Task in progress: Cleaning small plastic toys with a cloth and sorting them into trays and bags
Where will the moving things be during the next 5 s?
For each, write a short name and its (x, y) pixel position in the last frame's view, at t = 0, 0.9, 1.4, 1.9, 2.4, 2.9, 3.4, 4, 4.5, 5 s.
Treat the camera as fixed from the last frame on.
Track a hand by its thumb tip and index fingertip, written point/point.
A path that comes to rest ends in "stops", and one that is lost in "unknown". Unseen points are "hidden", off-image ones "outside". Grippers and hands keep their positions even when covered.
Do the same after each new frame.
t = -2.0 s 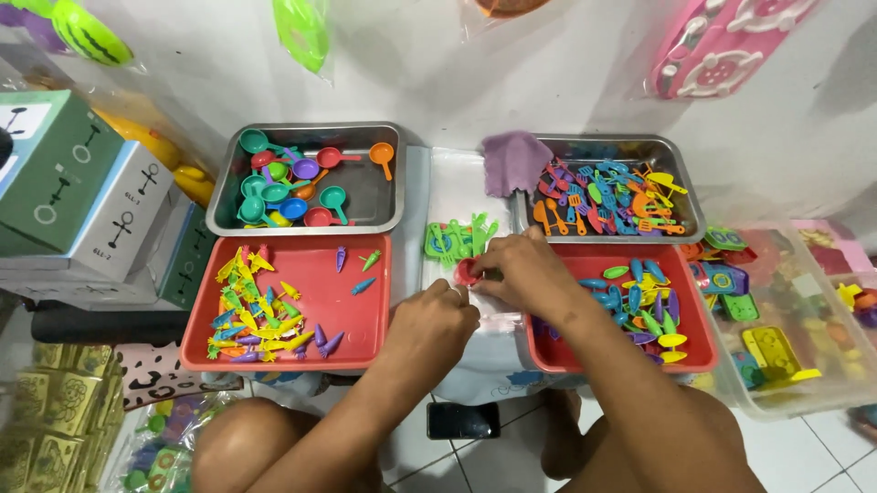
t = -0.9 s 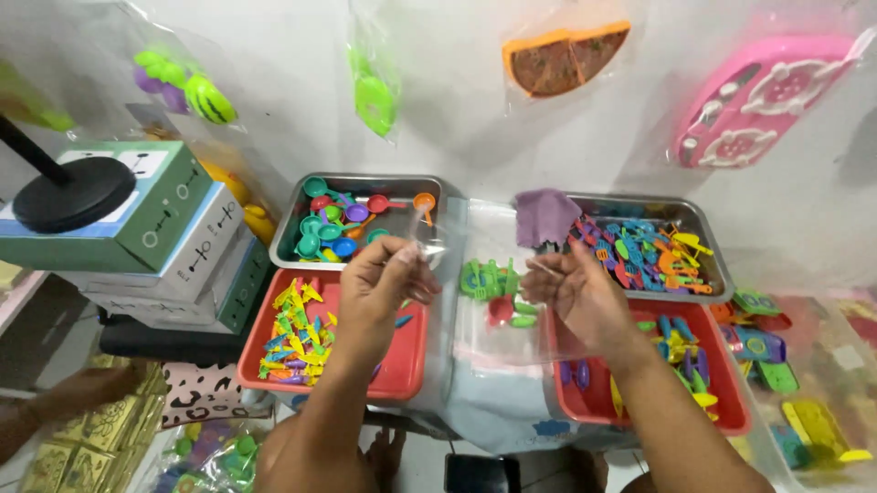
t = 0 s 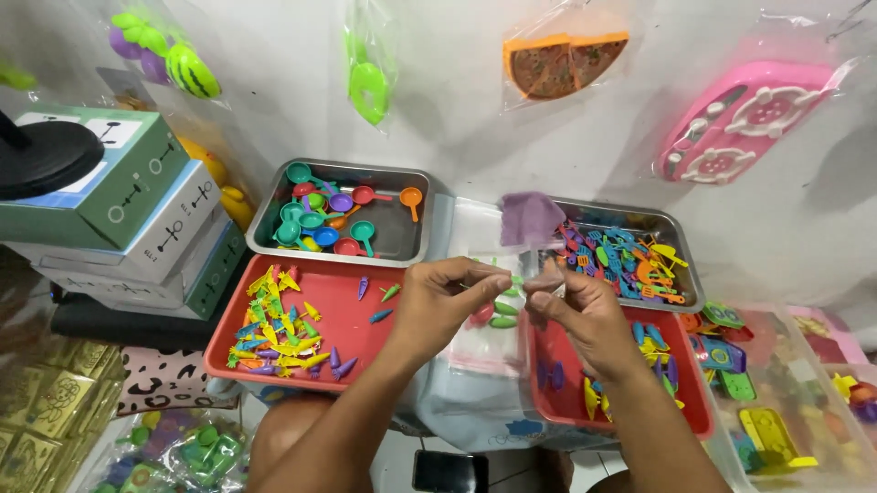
clear plastic bag: (510, 304) (526, 272) (543, 291) (466, 265) (435, 284) (427, 280) (433, 281) (435, 264) (495, 306) (544, 347)
green toy stove: (476, 279) (476, 279) (476, 279) (476, 279) (468, 267) (462, 273) (470, 266) (549, 215) (525, 261) (700, 232)
left hand: (507, 285)/(505, 275) (524, 344)/(533, 259) (521, 296)/(475, 223) (416, 224)/(427, 215) (424, 235)/(436, 229) (419, 237)/(433, 232) (420, 236)/(432, 229) (426, 215)/(439, 203) (510, 277)/(506, 243) (529, 316)/(544, 306)
right hand: (536, 295)/(529, 288) (530, 339)/(526, 254) (549, 301)/(509, 281) (521, 293)/(516, 271) (464, 294)/(462, 234) (449, 301)/(455, 242) (455, 269)/(462, 225) (591, 208)/(553, 216) (547, 271)/(544, 252) (712, 257)/(694, 237)

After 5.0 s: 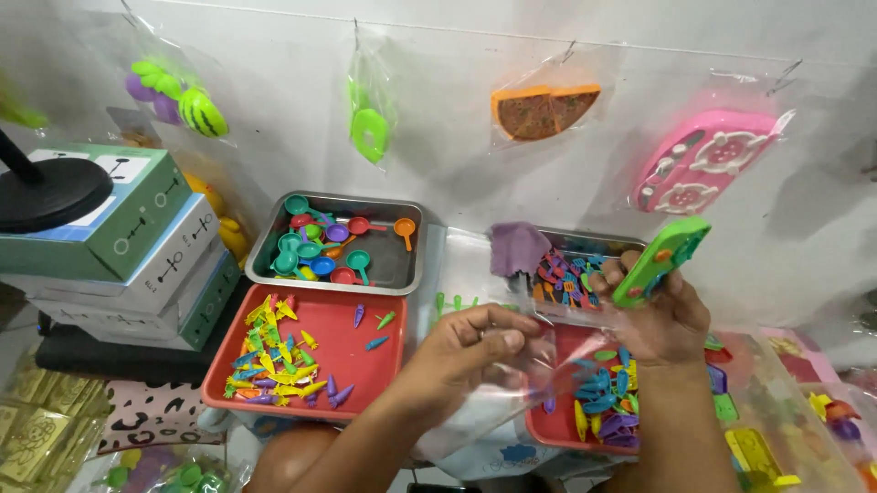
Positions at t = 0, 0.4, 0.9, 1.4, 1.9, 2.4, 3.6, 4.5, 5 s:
clear plastic bag: (528, 370) (515, 321) (502, 340) (517, 325) (503, 340) stops
green toy stove: (660, 260) (578, 274) (533, 303) (596, 253) (554, 270) (534, 281) (521, 287) (511, 307) (513, 311)
left hand: (512, 340)/(526, 331) (480, 303)/(484, 285) (489, 320)/(491, 297) (493, 319)/(490, 304) (495, 324)/(494, 310) (494, 313)/(491, 305) (497, 320)/(495, 309) (496, 319)/(494, 312) (505, 319)/(506, 311)
right hand: (673, 282)/(657, 265) (594, 279)/(580, 266) (550, 307)/(539, 300) (606, 266)/(600, 260) (561, 281)/(557, 282) (550, 289)/(550, 290) (546, 283)/(540, 294) (528, 302)/(537, 312) (526, 299)/(512, 281)

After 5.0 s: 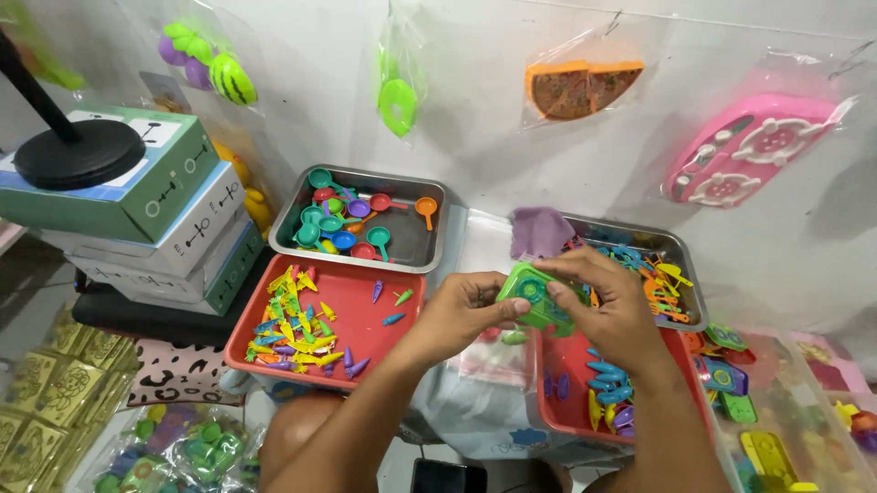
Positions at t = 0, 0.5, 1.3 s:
green toy stove: (537, 299) (529, 287) (522, 309)
left hand: (524, 305)/(525, 297) (501, 275)/(512, 264) (502, 282)/(509, 280)
right hand: (548, 285)/(534, 265) (545, 298)/(565, 238) (551, 285)/(552, 286)

